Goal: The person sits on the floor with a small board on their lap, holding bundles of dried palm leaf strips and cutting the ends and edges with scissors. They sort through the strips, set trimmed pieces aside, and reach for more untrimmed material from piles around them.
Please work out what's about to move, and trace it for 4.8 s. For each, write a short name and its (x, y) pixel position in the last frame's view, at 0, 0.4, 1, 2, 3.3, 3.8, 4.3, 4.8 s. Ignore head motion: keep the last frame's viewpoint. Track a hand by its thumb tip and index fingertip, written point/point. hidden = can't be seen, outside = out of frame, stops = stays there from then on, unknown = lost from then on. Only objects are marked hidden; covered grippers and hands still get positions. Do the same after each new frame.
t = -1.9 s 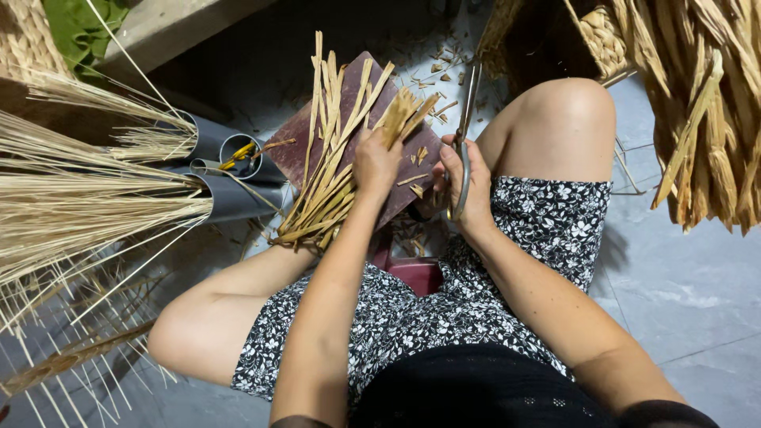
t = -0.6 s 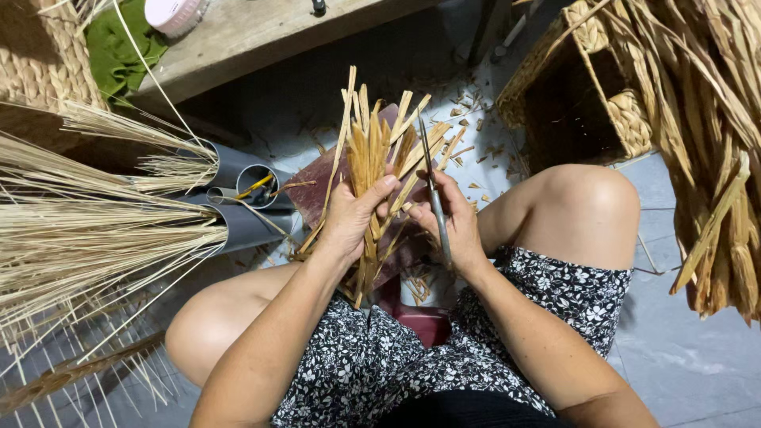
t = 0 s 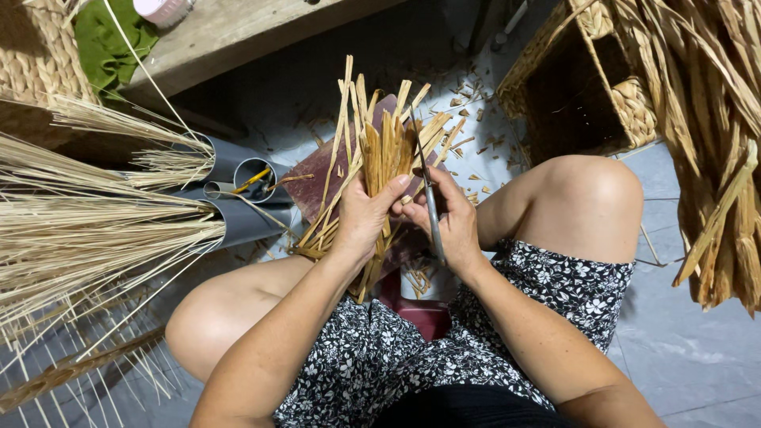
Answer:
metal scissors: (428, 188) (426, 186) (498, 163) (467, 170) (449, 177) (461, 183) (453, 186) (452, 188)
bundle of dried palm leaf strips: (380, 196) (381, 195) (362, 175) (359, 180) (367, 181) (360, 177) (351, 171) (357, 176)
left hand: (404, 178)/(399, 172) (406, 179)/(398, 172) (381, 149)/(375, 148) (384, 159)/(376, 155) (396, 160)/(386, 150) (386, 157)/(373, 149) (372, 150)/(362, 147) (383, 157)/(373, 154)
right hand: (407, 208)/(421, 169) (406, 207)/(418, 173) (487, 159)/(476, 156) (455, 168)/(455, 165) (440, 194)/(440, 179) (444, 180)/(448, 179) (441, 190)/(444, 188) (441, 193)/(442, 193)

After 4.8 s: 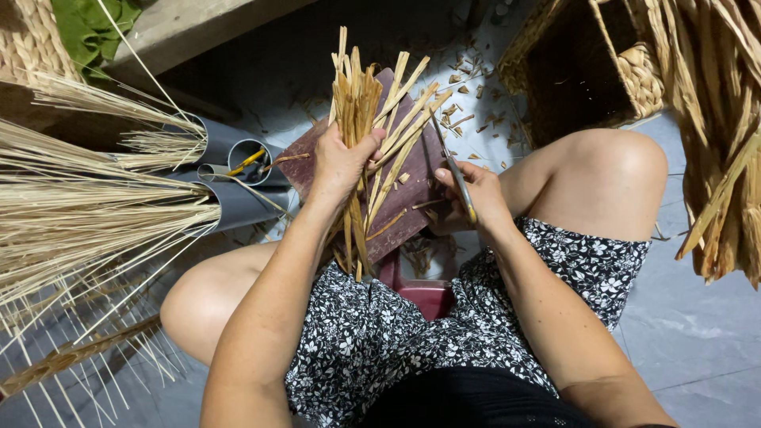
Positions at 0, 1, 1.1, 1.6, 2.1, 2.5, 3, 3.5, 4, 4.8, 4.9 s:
metal scissors: (452, 166) (433, 150) (420, 151) (425, 155) (422, 155) (421, 156) (445, 141) (453, 152) (451, 152) (431, 155) (428, 157)
bundle of dried palm leaf strips: (354, 155) (361, 157) (360, 156) (362, 160) (374, 171) (377, 171) (377, 168) (364, 160) (361, 158) (366, 163) (367, 162)
left hand: (380, 134)/(370, 132) (387, 137)/(369, 122) (386, 135)/(367, 122) (383, 134)/(381, 127) (396, 143)/(393, 138) (400, 145)/(400, 142) (402, 144)/(400, 141) (390, 132)/(384, 133) (385, 134)/(375, 132) (388, 139)/(378, 133) (390, 141)/(379, 134)
right hand: (440, 171)/(441, 172) (422, 177)/(440, 141) (413, 187)/(429, 148) (405, 184)/(425, 143) (401, 181)/(427, 138) (405, 177)/(414, 146) (425, 162)/(435, 142) (437, 160)/(452, 154) (436, 162)/(456, 153) (423, 183)/(431, 154) (418, 185)/(430, 153)

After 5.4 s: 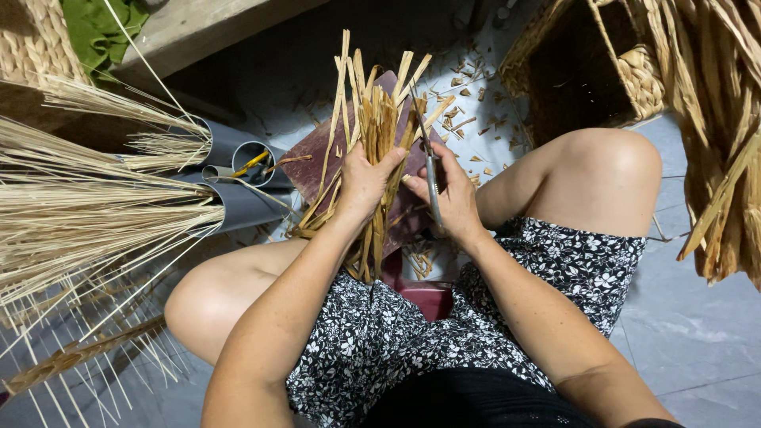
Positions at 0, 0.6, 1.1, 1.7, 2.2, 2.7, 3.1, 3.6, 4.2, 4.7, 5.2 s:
metal scissors: (428, 155) (425, 162) (429, 164) (450, 162) (470, 143) (454, 144) (428, 143) (425, 153) (426, 156) (390, 168) (365, 185)
bundle of dried palm leaf strips: (377, 172) (381, 178) (384, 179) (383, 178) (375, 176) (352, 162) (355, 159) (371, 173) (377, 174) (337, 167) (296, 197)
left hand: (402, 151)/(388, 145) (405, 154)/(394, 145) (409, 156)/(396, 144) (410, 159)/(401, 148) (405, 153)/(399, 149) (377, 138)/(368, 139) (377, 135)/(364, 128) (395, 149)/(385, 145) (403, 154)/(390, 150) (352, 135)/(350, 132) (307, 167)/(313, 169)
right hand: (408, 181)/(427, 146) (404, 183)/(423, 150) (411, 178)/(418, 158) (434, 161)/(435, 152) (451, 146)/(461, 148) (440, 151)/(452, 146) (421, 174)/(435, 141) (409, 179)/(426, 142) (410, 174)/(419, 154) (395, 194)/(400, 157) (374, 201)/(361, 173)

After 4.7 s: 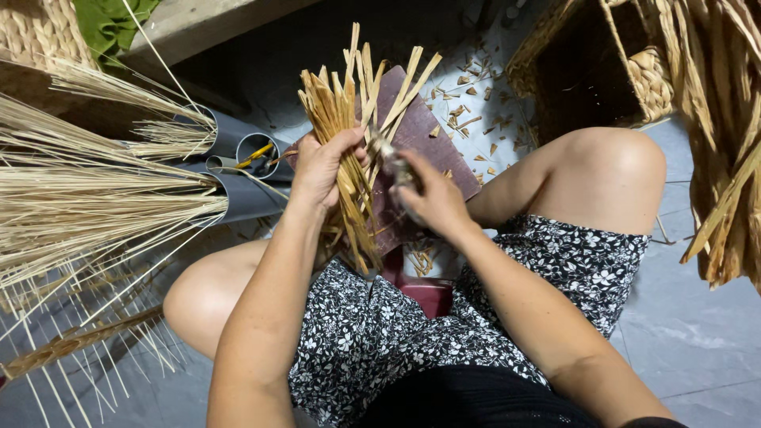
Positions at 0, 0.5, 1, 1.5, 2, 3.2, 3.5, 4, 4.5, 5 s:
metal scissors: (395, 164) (369, 180) (369, 170) (375, 167) (382, 167) (377, 181) (377, 200) stops
bundle of dried palm leaf strips: (342, 160) (301, 189) (152, 339) (109, 349) (71, 359) (32, 260) (20, 230) (57, 317) (162, 331) (306, 270)
left hand: (358, 129)/(357, 126) (313, 159)/(318, 161) outside unknown
right hand: (398, 190)/(405, 154) (377, 196)/(365, 168) (378, 192)/(364, 162) (385, 187)/(369, 157) (394, 188)/(376, 159) (364, 226)/(359, 156) (253, 369)/(178, 218) (269, 342)/(262, 333) (290, 276)/(281, 257) (328, 263)/(324, 253)

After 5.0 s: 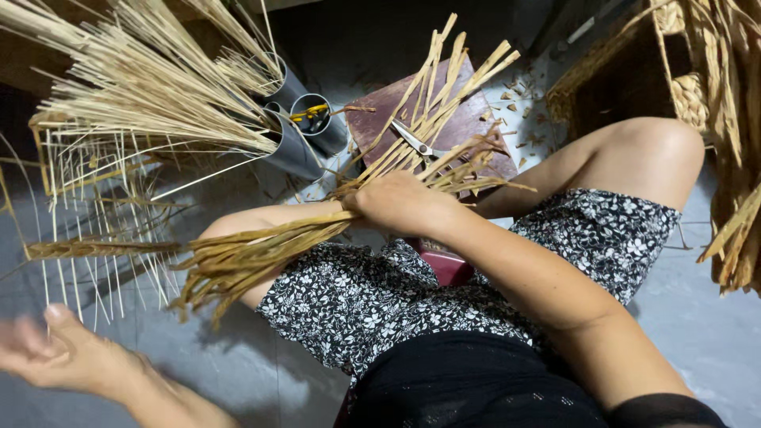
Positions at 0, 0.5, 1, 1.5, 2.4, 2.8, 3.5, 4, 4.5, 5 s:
metal scissors: (428, 151) (428, 151) (428, 151) (436, 156) (445, 202) (444, 208) (467, 197) (469, 201) (461, 208) (488, 198)
left hand: (51, 311)/outside (396, 217)/(386, 154) (387, 180)/(397, 176) (383, 176)/(390, 185) (376, 169)/(384, 176) (391, 176)/(398, 181) (402, 187)/(411, 190) (404, 189)/(414, 189) (404, 199)/(399, 187) (401, 188)/(407, 183)
right hand: (361, 214)/(359, 206) (402, 208)/(405, 188) (466, 151)/(480, 112) (450, 188)/(460, 165) (448, 239)/(461, 191) (450, 241)/(458, 199) (456, 229)/(472, 187) (461, 234)/(477, 194) (453, 239)/(464, 199) (471, 218)/(479, 194)

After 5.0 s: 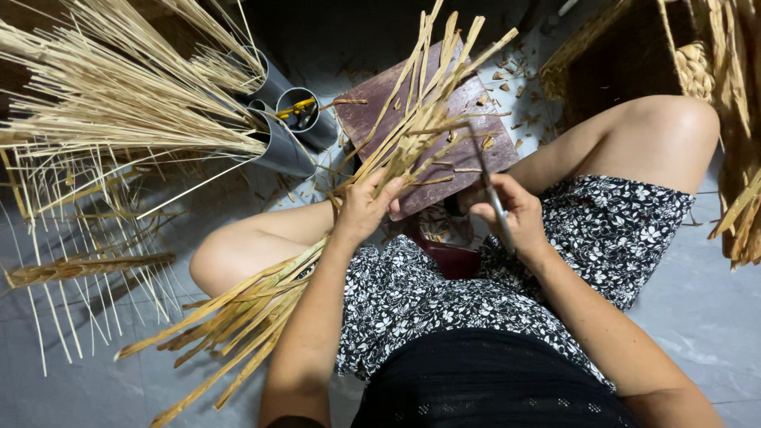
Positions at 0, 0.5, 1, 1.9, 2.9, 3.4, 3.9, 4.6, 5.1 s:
metal scissors: (490, 187) (483, 181) (486, 177) (492, 177) (476, 191) (465, 193) (492, 176) (466, 187) (491, 163)
left hand: (399, 181)/(404, 176) (379, 174)/(388, 174) (387, 186)/(393, 196) (392, 193)/(395, 203) (376, 185)/(382, 191) (390, 197)/(387, 209) (373, 180)/(380, 184) (368, 179)/(376, 180) (360, 182)/(366, 188)
right hand: (473, 207)/(479, 182) (472, 202)/(472, 189) (474, 197)/(473, 181) (477, 196)/(479, 184) (470, 211)/(465, 202) (463, 210)/(456, 212) (484, 189)/(474, 193) (462, 196)/(449, 199) (493, 166)/(472, 171)

